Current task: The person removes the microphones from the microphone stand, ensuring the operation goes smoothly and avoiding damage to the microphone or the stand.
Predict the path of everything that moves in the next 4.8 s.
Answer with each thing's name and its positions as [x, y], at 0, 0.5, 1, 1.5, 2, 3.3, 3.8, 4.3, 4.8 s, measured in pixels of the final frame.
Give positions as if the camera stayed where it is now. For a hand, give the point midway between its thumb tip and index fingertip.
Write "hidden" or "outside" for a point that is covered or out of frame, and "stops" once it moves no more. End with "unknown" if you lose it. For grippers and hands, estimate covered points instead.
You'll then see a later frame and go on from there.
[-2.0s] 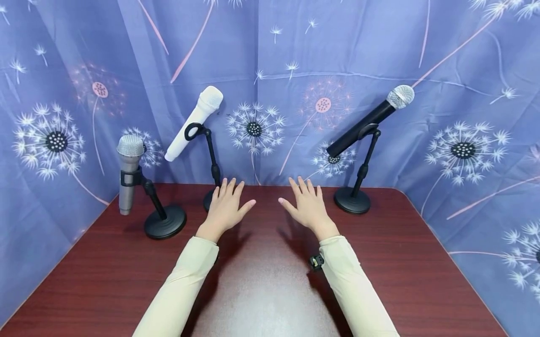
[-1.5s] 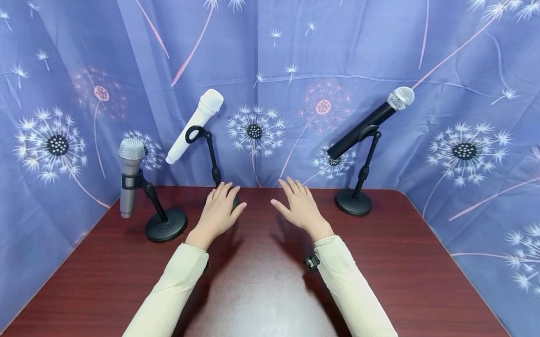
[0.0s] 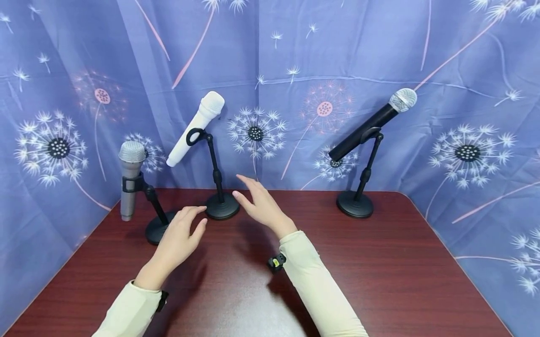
silver microphone: [130, 180] [130, 180] [130, 180] [130, 180] [130, 180] [135, 181] [139, 183] stops
left hand: [209, 214] [195, 215] [184, 222] [177, 228] [169, 228] [162, 230] stops
right hand: [238, 185] [224, 185] [202, 188] [188, 192] [174, 197] [152, 192] [156, 196] [159, 203] [165, 212]

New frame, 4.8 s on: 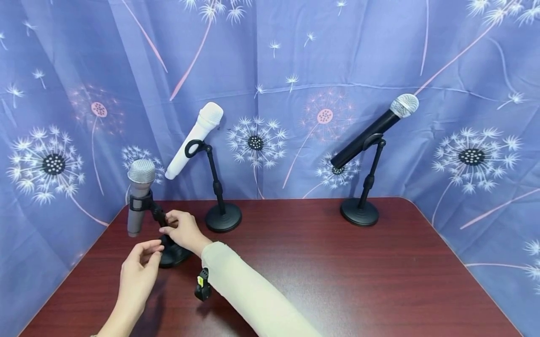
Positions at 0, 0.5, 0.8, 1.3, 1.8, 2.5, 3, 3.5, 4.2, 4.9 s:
silver microphone: [138, 198] [143, 200] [147, 201] [161, 199] [177, 196] [202, 198] [209, 198] [212, 201] [216, 206] [223, 204]
short black microphone stand: [165, 228] [169, 231] [175, 232] [188, 232] [202, 230] [222, 231] [228, 230] [233, 234] [236, 237] [242, 236]
left hand: [161, 247] [160, 246] [160, 244] [165, 239] [166, 238] [180, 221] [195, 199] [213, 179] [230, 183] [236, 183]
right hand: [164, 225] [168, 226] [173, 228] [186, 227] [199, 228] [221, 226] [228, 227] [230, 230] [235, 234] [241, 233]

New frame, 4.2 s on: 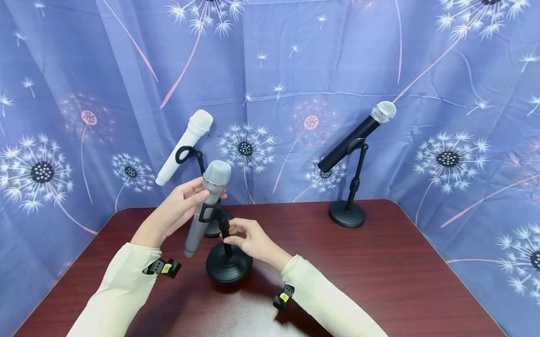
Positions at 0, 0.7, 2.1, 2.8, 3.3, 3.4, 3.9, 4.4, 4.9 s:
silver microphone: [206, 208] [213, 206] [219, 195] [215, 183] [181, 182] [174, 182] [184, 213] [187, 227] [185, 237]
short black microphone stand: [226, 239] [232, 238] [235, 231] [237, 225] [242, 225] [248, 224] [244, 221] [238, 221] [231, 221]
left hand: [219, 186] [225, 186] [228, 173] [215, 162] unknown
right hand: [225, 236] [231, 235] [235, 228] [237, 223] [241, 225] [246, 223] [244, 220] [237, 220] [232, 220]

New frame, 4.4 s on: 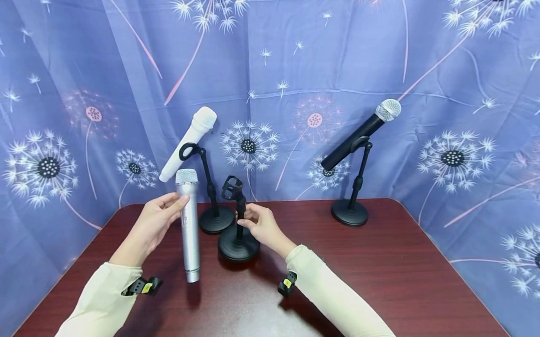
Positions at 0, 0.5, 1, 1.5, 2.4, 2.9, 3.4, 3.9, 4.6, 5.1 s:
silver microphone: [190, 225] [188, 234] [187, 245] [186, 258] [188, 280] [193, 290] [197, 299] [195, 299] [185, 297] [182, 297]
short black microphone stand: [240, 219] [234, 219] [227, 223] [221, 226] stops
left hand: [187, 195] [189, 205] [190, 215] [190, 228] [197, 252] [202, 264] [209, 274] [206, 274] [196, 270] [192, 270]
right hand: [240, 218] [234, 218] [227, 222] [222, 225] stops

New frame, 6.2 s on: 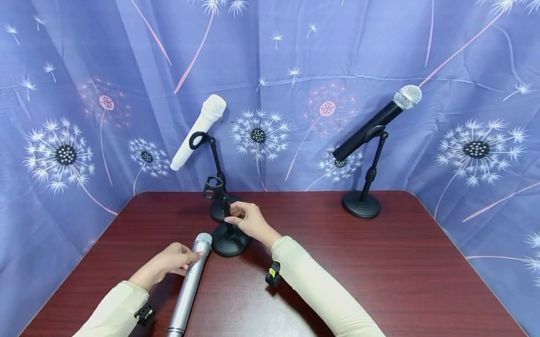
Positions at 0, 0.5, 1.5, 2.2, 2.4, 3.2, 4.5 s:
white microphone: [198, 132] [198, 132] [198, 132] [198, 132] [198, 132] [198, 132] [209, 130]
left hand: [200, 258] [199, 258] [194, 242] [200, 250] [200, 252] [207, 253] [213, 248]
right hand: [228, 216] [228, 216] [240, 196] [225, 177] [223, 175] [223, 176] [232, 175]

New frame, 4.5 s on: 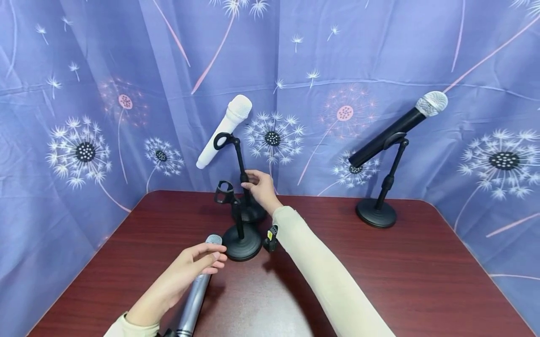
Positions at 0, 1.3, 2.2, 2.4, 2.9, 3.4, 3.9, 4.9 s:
white microphone: [224, 131] [266, 124] [290, 131] [291, 136] [293, 145] [292, 149] [287, 155] [283, 161]
tall black microphone stand: [244, 177] [278, 177] [297, 188] [299, 193] [300, 202] [299, 207] [297, 211] [294, 216]
left hand: [225, 251] [224, 245] [234, 227] [233, 214] [238, 188] [251, 170] [264, 166] [293, 151]
right hand: [245, 178] [280, 177] [298, 189] [299, 194] [299, 203] [299, 208] [296, 211] [294, 215]

